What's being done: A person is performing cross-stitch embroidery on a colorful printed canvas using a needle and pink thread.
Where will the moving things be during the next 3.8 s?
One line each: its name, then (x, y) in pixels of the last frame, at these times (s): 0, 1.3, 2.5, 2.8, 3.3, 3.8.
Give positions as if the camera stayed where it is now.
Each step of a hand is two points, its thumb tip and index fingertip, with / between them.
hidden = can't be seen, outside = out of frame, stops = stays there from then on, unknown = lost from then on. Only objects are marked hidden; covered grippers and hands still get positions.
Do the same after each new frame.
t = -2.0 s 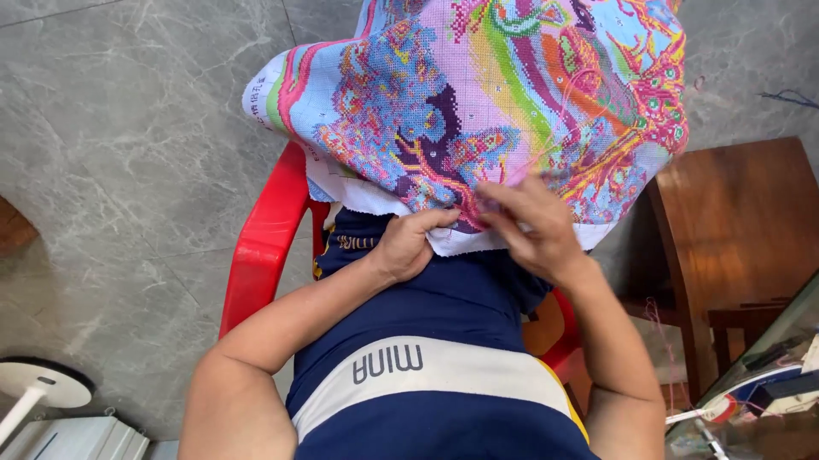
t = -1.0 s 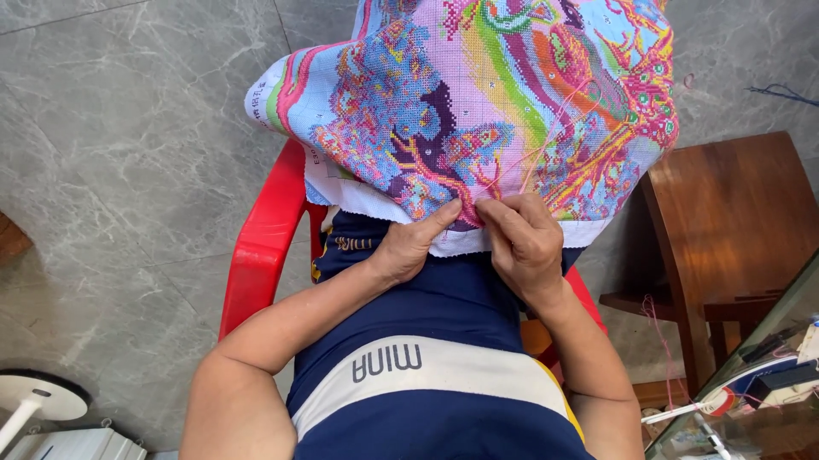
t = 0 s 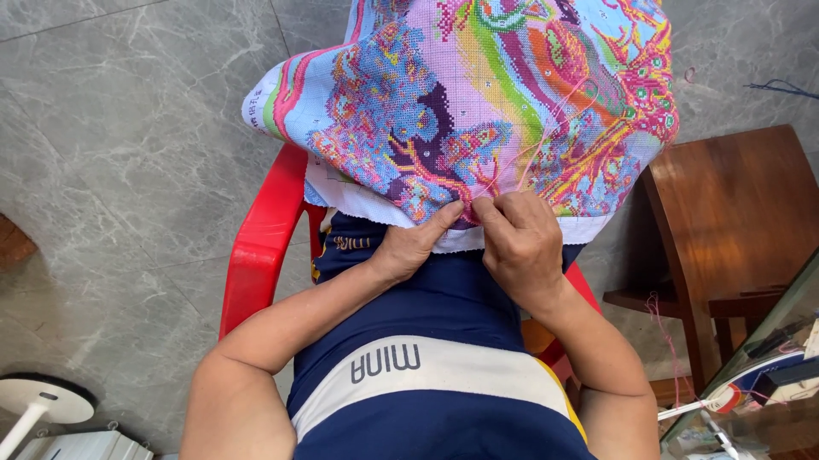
needle with pink thread: (479, 197) (481, 197) (760, 164) (469, 206) stops
left hand: (457, 203)/(454, 173) (468, 218)/(467, 186) (457, 226)/(460, 202) (459, 215)/(460, 187) (455, 204)/(458, 177) (458, 206)/(460, 179)
right hand: (490, 207)/(477, 203) (480, 204)/(477, 196) (813, 232)/(790, 173) (483, 208)/(474, 205) stops

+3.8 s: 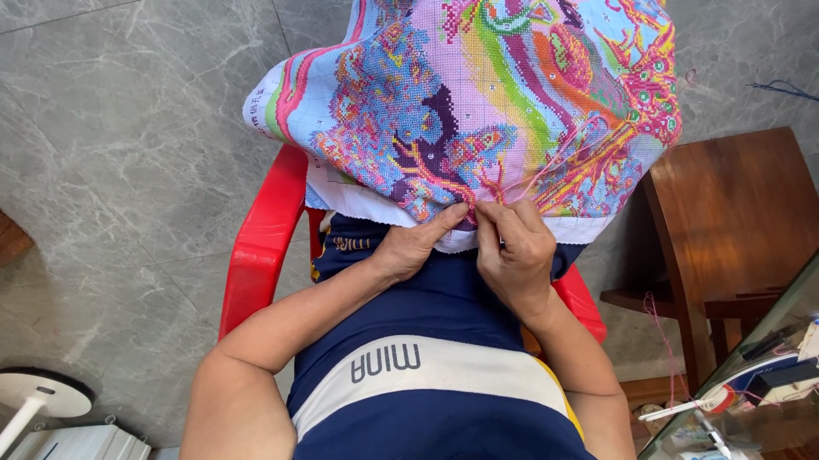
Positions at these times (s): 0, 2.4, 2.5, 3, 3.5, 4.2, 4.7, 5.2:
needle with pink thread: (477, 203) (796, 50) (641, 139) (474, 206) (473, 204) (474, 207) (469, 207) (476, 206)
left hand: (462, 207)/(464, 179) (456, 227)/(459, 204) (458, 214)/(462, 190) (448, 217)/(451, 195) (454, 207)/(456, 182) (455, 211)/(456, 185) (460, 211)/(467, 188) (468, 232)/(464, 194)
right hand: (482, 207)/(478, 204) (817, 76)/(804, 102) (687, 123)/(677, 136) (481, 212)/(475, 205) (482, 207)/(473, 203) (480, 207)/(475, 207) (472, 205)/(471, 200) (466, 220)/(461, 211)

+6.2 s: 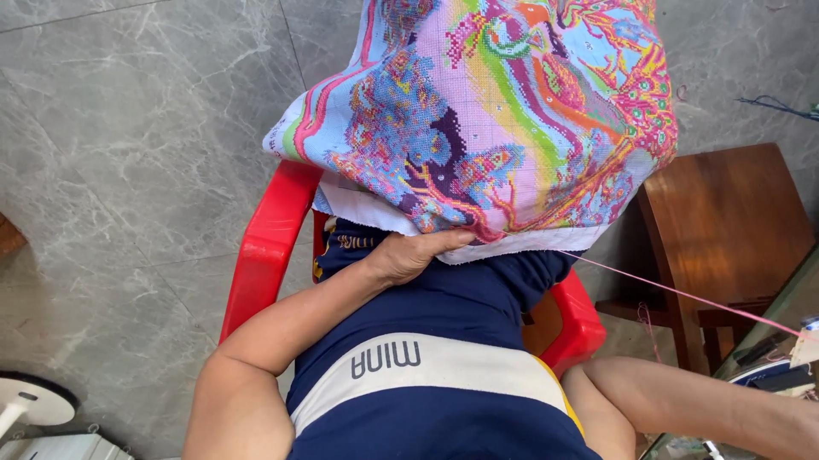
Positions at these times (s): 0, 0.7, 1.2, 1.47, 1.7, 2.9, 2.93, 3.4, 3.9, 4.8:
colorful printed cross-stitch canvas: (482, 125) (473, 121) (474, 121) (473, 122) (473, 119) (469, 118) (468, 118) (473, 116) (475, 116) (467, 116)
needle with pink thread: (717, 304) (475, 220) (474, 214) (472, 212) (473, 208) (460, 208) (459, 208) (777, 9) (753, 79) (466, 205)
left hand: (464, 242)/(473, 218) (458, 222)/(460, 193) (459, 221)/(462, 194) (460, 220)/(459, 191) (457, 214)/(454, 189) (467, 222)/(467, 192) (468, 222)/(467, 192) (458, 224)/(460, 207) (459, 223)/(462, 195) (449, 203)/(454, 182)
right hand: (737, 279)/(681, 274) (481, 222)/(479, 217) (481, 218)/(475, 212) (478, 216)/(472, 211) (479, 214)/(474, 209) (468, 204)/(461, 202) (467, 203)/(460, 202) (785, 7)/(776, 22) (752, 100)/(749, 103) (469, 206)/(467, 204)

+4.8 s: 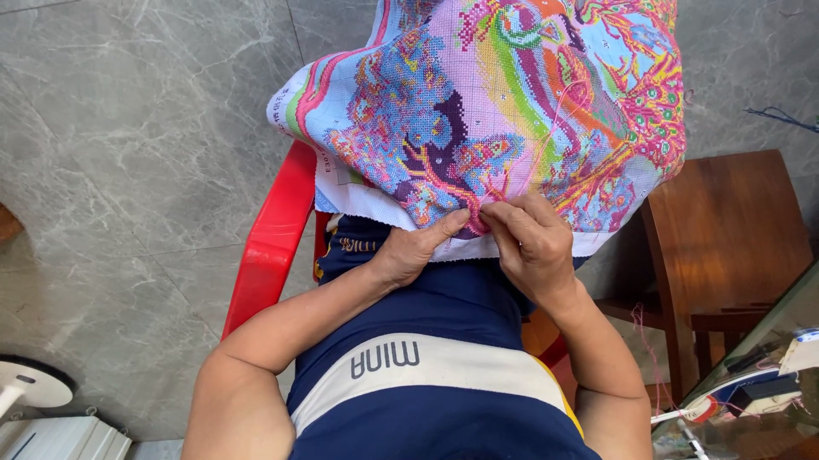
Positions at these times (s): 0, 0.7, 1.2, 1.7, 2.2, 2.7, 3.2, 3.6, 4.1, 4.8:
needle with pink thread: (481, 210) (478, 211) (481, 206) (479, 205) (477, 205) (477, 205) (481, 202) (546, 262) (750, 243) (483, 214)
left hand: (464, 207)/(469, 185) (472, 217)/(460, 186) (464, 218)/(460, 196) (460, 212)/(470, 200) (464, 213)/(473, 203) (469, 212)/(481, 205) (476, 225)/(469, 192) (466, 221)/(468, 196) (435, 235)/(464, 218) (458, 211)/(462, 192)
right hand: (484, 210)/(482, 209) (485, 208)/(488, 208) (498, 211)/(485, 213) (499, 207)/(481, 209) (495, 207)/(481, 211) (494, 206)/(481, 209) (483, 219)/(472, 206) (579, 257)/(571, 244) (812, 302)/outside (453, 243)/(460, 227)

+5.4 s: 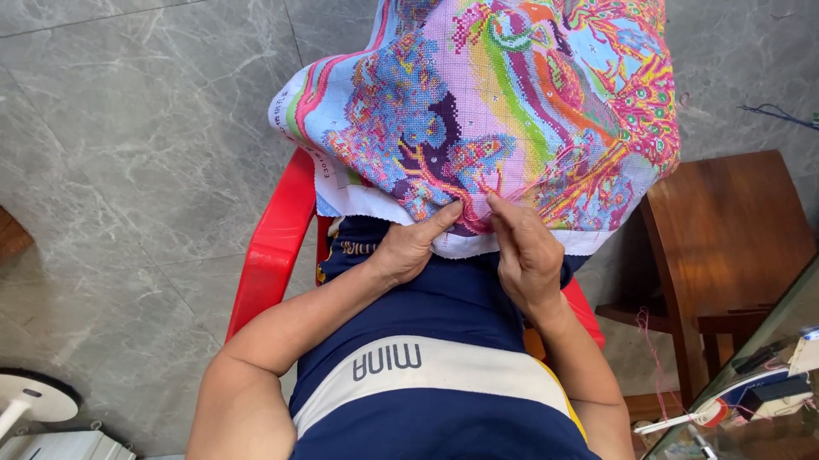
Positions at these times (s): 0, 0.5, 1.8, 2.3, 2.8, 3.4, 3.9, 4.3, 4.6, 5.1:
needle with pink thread: (489, 197) (478, 206) (479, 206) (477, 206) (478, 202) (526, 185) (776, 56) (489, 194) stops
left hand: (455, 214)/(457, 192) (464, 209)/(462, 182) (468, 200)/(475, 195) (468, 204)/(474, 196) (467, 215)/(474, 195) (464, 214)/(469, 189) (464, 216)/(470, 198) (467, 212)/(474, 194) (463, 205)/(467, 186) (462, 204)/(463, 180)
right hand: (495, 216)/(488, 196) (482, 213)/(478, 209) (481, 212)/(479, 208) (481, 211)/(479, 206) (478, 201)/(488, 196) (599, 128)/(594, 141) outside/(795, 105) (495, 202)/(489, 196) stops

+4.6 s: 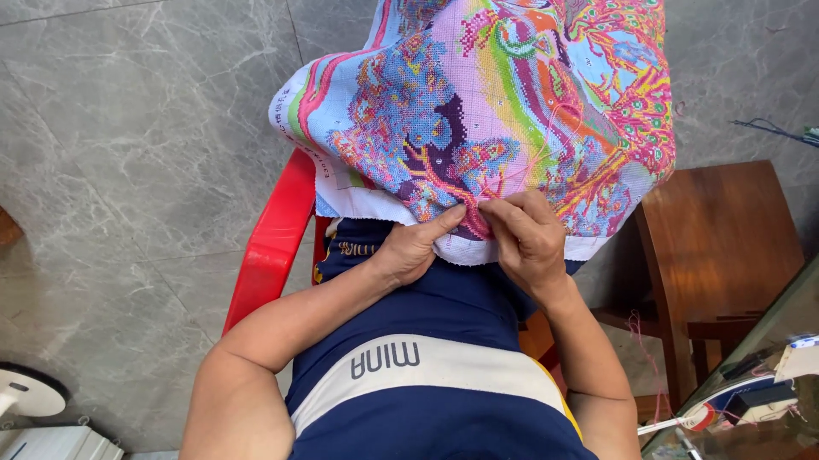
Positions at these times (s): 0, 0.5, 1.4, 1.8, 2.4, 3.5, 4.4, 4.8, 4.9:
needle with pink thread: (480, 203) (484, 203) (476, 207) (474, 205) (750, 205) (485, 211) stops
right hand: (489, 207)/(481, 203) (493, 212)/(484, 208) (479, 208)/(479, 202) (476, 217)/(468, 214) outside/(818, 233) (490, 218)/(486, 211) stops

